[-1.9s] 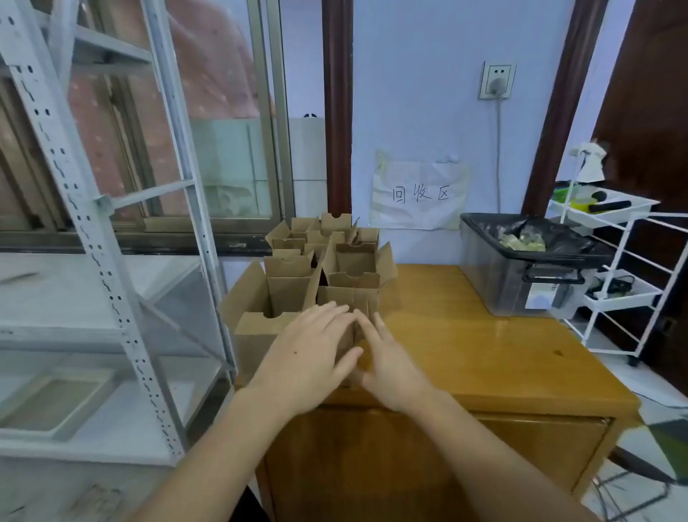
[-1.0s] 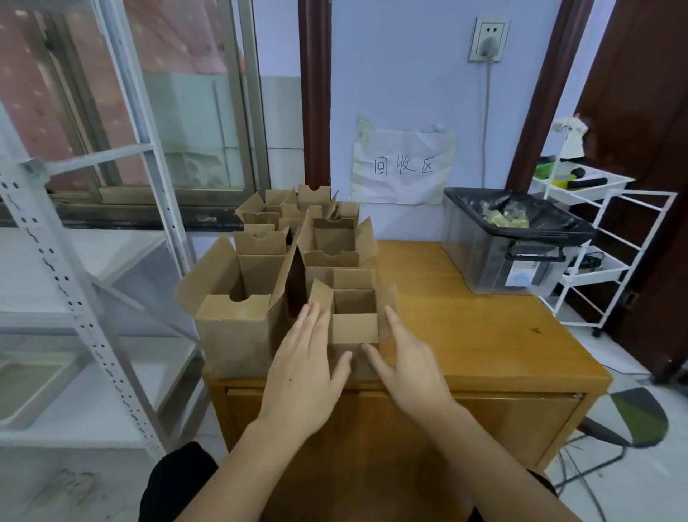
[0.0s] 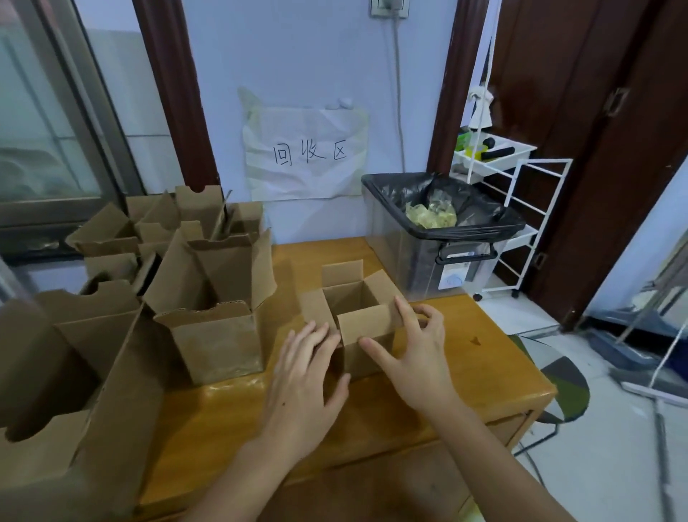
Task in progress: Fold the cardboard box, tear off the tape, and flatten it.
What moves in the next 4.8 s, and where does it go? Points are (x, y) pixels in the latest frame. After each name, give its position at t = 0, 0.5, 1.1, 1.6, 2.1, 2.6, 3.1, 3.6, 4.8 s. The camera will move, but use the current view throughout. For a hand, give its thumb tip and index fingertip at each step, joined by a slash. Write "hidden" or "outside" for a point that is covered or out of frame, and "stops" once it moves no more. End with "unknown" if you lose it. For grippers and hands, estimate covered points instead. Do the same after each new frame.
small taped cardboard box: (357, 319) (360, 325) (360, 335) (358, 336) (357, 334) (355, 318) (354, 320) (365, 296) (343, 345)
left hand: (349, 372)/(337, 330) (357, 389)/(361, 342) (373, 348)/(338, 292) (374, 344)/(335, 290) (370, 341)/(333, 291) (334, 315)/(324, 288) (342, 350)/(310, 310) (359, 342)/(320, 282) (333, 349)/(324, 309)
right hand: (364, 338)/(398, 291) (355, 345)/(402, 294) (377, 367)/(378, 293) (368, 346)/(366, 294) (387, 350)/(391, 308) (395, 321)/(403, 290) (380, 367)/(402, 313) (389, 343)/(412, 278) (343, 296)/(347, 279)

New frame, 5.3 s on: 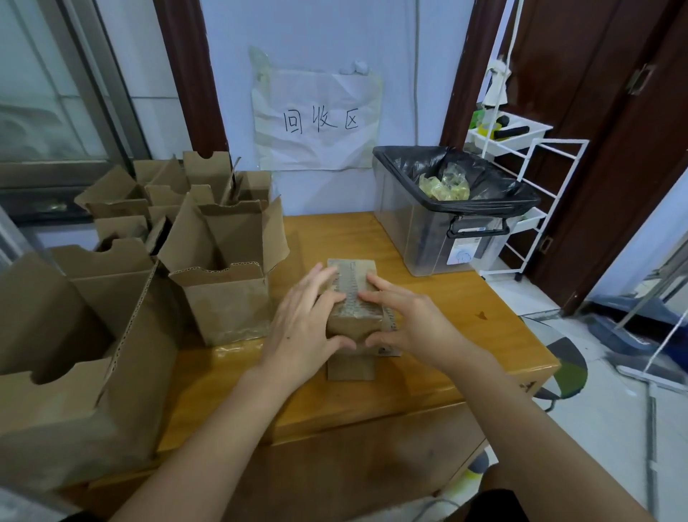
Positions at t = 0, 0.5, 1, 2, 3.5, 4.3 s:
left hand: (353, 342)/(344, 294) (355, 335)/(355, 294) (359, 318)/(356, 291) (365, 342)/(365, 294) (381, 343)/(365, 294) (370, 334)/(363, 286)
right hand: (367, 345)/(358, 289) (361, 344)/(359, 282) (349, 346)/(358, 284) (377, 324)/(366, 286) (394, 317)/(394, 302) (368, 329)/(376, 308)

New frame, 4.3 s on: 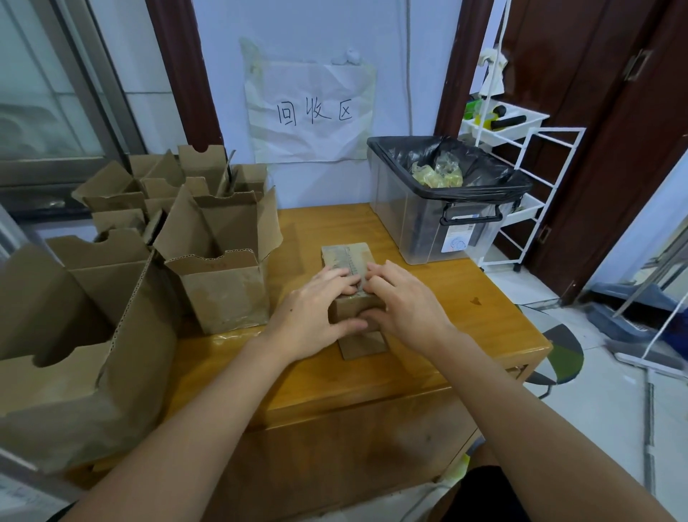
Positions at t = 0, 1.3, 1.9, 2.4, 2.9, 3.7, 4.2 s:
left hand: (364, 319)/(357, 273) (361, 317)/(356, 281) (363, 316)/(358, 287) (370, 304)/(367, 305) (367, 299)/(359, 287) (368, 322)/(359, 298) (365, 298)/(358, 296)
right hand: (363, 314)/(370, 294) (368, 332)/(366, 286) (375, 316)/(368, 284) (373, 318)/(376, 279) (365, 315)/(368, 278) stops

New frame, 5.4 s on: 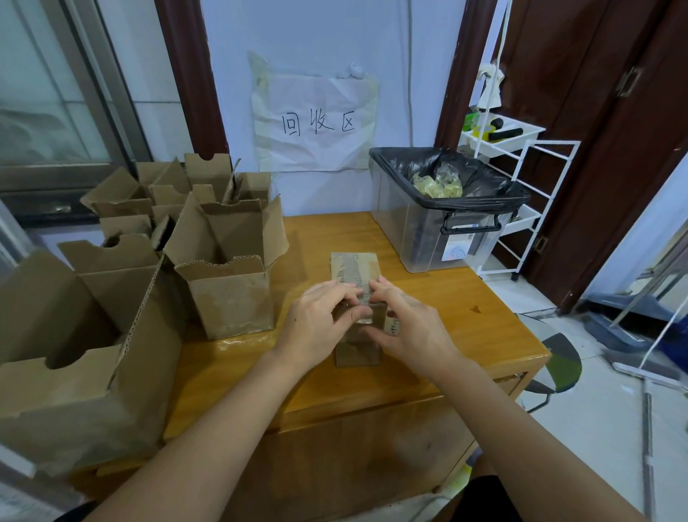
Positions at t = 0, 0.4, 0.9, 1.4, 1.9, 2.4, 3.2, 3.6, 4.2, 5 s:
left hand: (367, 308)/(356, 305) (373, 316)/(357, 307) (377, 325)/(357, 310) (367, 328)/(363, 296) (359, 334)/(356, 288) (357, 331)/(355, 288) (356, 332)/(355, 288) (360, 327)/(347, 288) (376, 323)/(334, 276) (372, 321)/(332, 270)
right hand: (364, 326)/(368, 297) (369, 317)/(372, 299) (368, 316)/(371, 303) (372, 310)/(366, 306) (364, 316)/(366, 311) (366, 313)/(366, 295) (382, 317)/(371, 296) (380, 317)/(390, 317) (372, 322)/(373, 306) (365, 294)/(379, 303)

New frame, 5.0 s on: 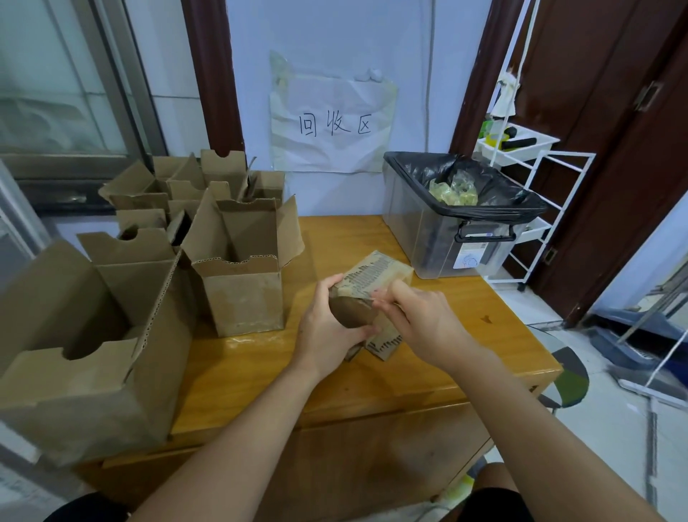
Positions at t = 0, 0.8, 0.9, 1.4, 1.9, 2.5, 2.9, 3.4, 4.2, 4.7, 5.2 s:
left hand: (384, 327)/(345, 274) (346, 332)/(358, 288) (357, 336)/(367, 296) (389, 334)/(374, 298) (381, 323)/(374, 298) (385, 312)/(368, 308) (372, 326)/(370, 286) (367, 329)/(371, 295) (358, 330)/(370, 287) (362, 329)/(371, 292) (375, 333)/(372, 293)
right hand: (379, 299)/(393, 309) (377, 340)/(373, 294) (376, 328)/(376, 300) (383, 316)/(380, 309) (389, 314)/(375, 303) (393, 314)/(380, 300) (394, 325)/(380, 305) (397, 325)/(379, 304) (366, 315)/(374, 317) (378, 321)/(385, 322) (395, 321)/(388, 305)

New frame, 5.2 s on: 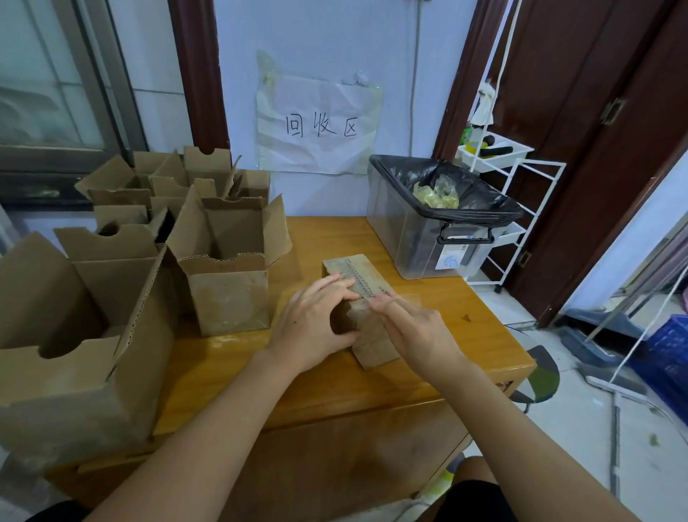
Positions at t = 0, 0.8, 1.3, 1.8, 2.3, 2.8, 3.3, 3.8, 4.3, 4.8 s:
small taped cardboard box: (361, 306) (362, 304) (363, 299) (371, 307) (370, 317) stops
left hand: (361, 331)/(358, 292) (364, 328)/(357, 291) (343, 320)/(349, 280) (376, 324)/(339, 271) (366, 326)/(350, 290) (366, 326)/(350, 289) (367, 327)/(344, 284) (369, 326)/(343, 273) stops
right hand: (381, 319)/(373, 303) (387, 311)/(384, 310) (388, 321)/(382, 304) (355, 326)/(353, 304) (357, 307)/(353, 308) (368, 307)/(358, 296) (359, 285)/(350, 263) (344, 291)/(331, 284) (353, 281)/(349, 283) (354, 298)/(346, 297)

